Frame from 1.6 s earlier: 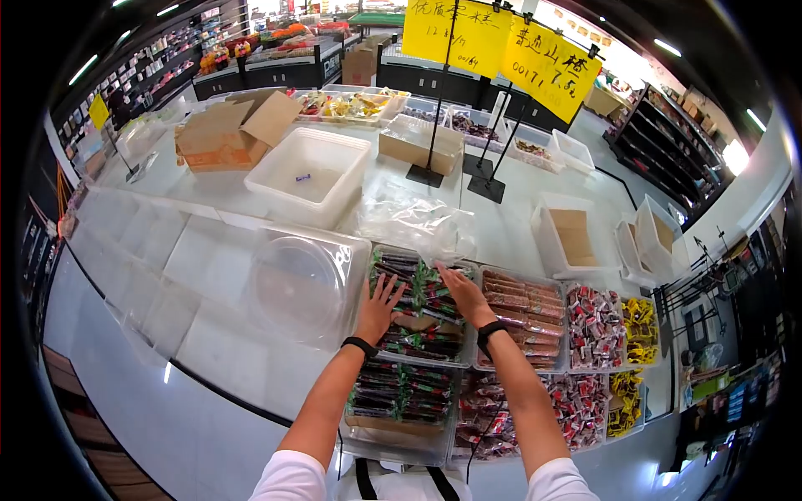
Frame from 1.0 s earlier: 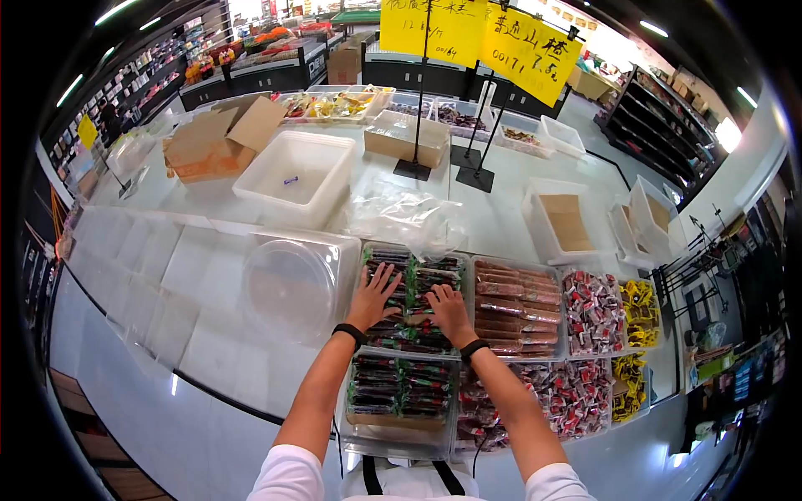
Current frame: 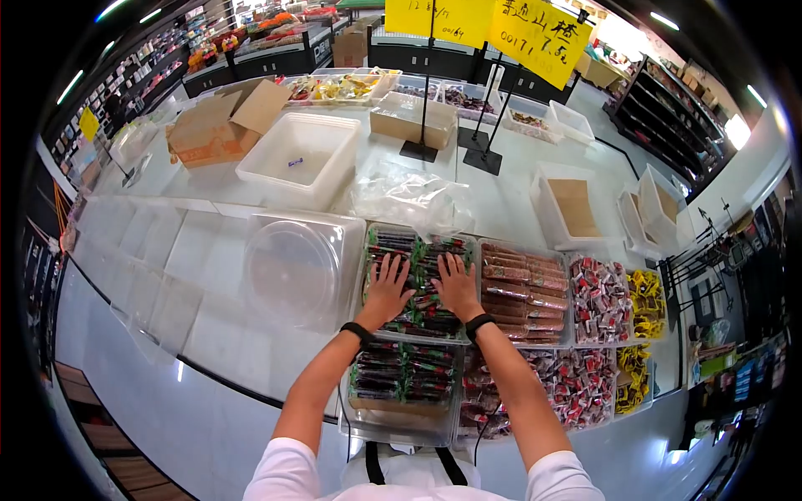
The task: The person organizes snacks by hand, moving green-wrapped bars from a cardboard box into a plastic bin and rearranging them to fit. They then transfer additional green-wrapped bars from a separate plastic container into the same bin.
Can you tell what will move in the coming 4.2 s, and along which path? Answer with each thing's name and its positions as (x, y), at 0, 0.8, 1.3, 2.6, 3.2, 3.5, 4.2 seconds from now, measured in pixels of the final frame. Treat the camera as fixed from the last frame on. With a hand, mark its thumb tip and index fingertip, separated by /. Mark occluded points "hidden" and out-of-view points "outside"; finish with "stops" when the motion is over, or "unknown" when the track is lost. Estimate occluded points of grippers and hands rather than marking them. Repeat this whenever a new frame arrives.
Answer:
bunch of green-wrapped snack bars: hidden (411, 316) (414, 317) (440, 264) (450, 267) stops
left hand: (411, 288)/(405, 261) (381, 323)/(385, 302) (379, 319)/(383, 306) (427, 283)/(424, 260) (457, 294)/(472, 254) (457, 294)/(468, 252) (453, 283)/(458, 248)
right hand: (434, 277)/(441, 254) (436, 331)/(436, 308) (437, 333)/(434, 313) (456, 292)/(459, 269) (471, 312)/(473, 292) (465, 304)/(469, 284) (473, 295)/(479, 276)

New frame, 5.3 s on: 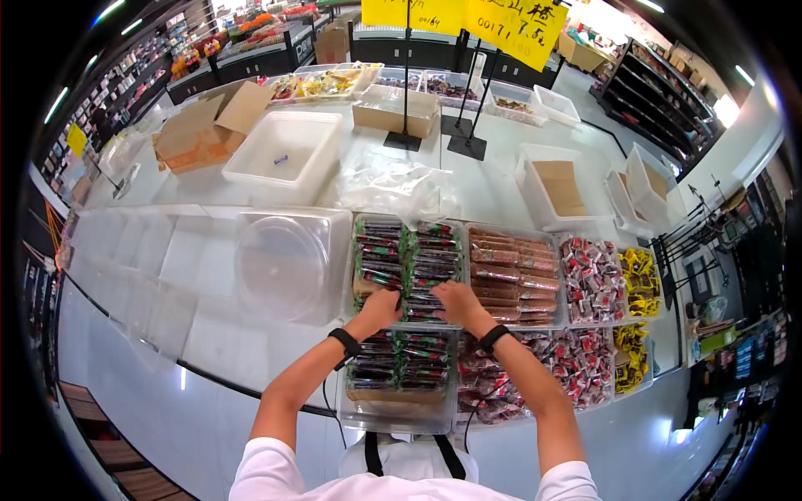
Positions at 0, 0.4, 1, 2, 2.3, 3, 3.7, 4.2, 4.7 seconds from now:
green-wrapped snack bar: (420, 307) (414, 307) (377, 242) (380, 246) (380, 246) hidden hidden hidden hidden
green-wrapped snack bar: hidden hidden hidden (406, 303) (407, 305) (379, 269) (379, 277) hidden hidden
left hand: (402, 306)/(394, 296) (392, 313)/(389, 297) (376, 281)/(377, 273) (382, 309)/(382, 292) (381, 309)/(383, 289) (380, 308)/(379, 298) (374, 303)/(375, 300) (375, 272)/(375, 263) (371, 259)/(383, 240)
right hand: (436, 309)/(435, 288) (433, 319)/(433, 298) (393, 247)/(394, 233) (431, 318)/(428, 303) (434, 317)/(432, 304) (404, 274)/(396, 261) (397, 279)/(397, 268) (425, 306)/(423, 296) (436, 262)/(435, 253)

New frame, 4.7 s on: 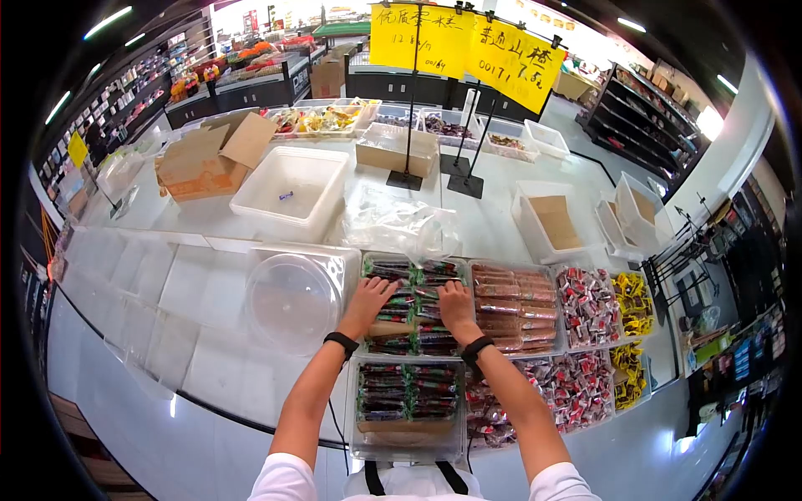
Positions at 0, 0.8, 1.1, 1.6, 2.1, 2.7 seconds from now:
green-wrapped snack bar: hidden hidden hidden hidden (432, 339) (439, 288)
left hand: (382, 297)/(394, 279) (397, 311)/(398, 282) (401, 316)/(402, 288) (401, 320)/(405, 288) (419, 334)/(421, 319) (432, 294)/(413, 273)
right hand: (443, 299)/(442, 289) (441, 338)/(439, 323) (444, 335)/(440, 325) (448, 280)/(447, 266) (444, 294)/(439, 273) (455, 295)/(458, 274)

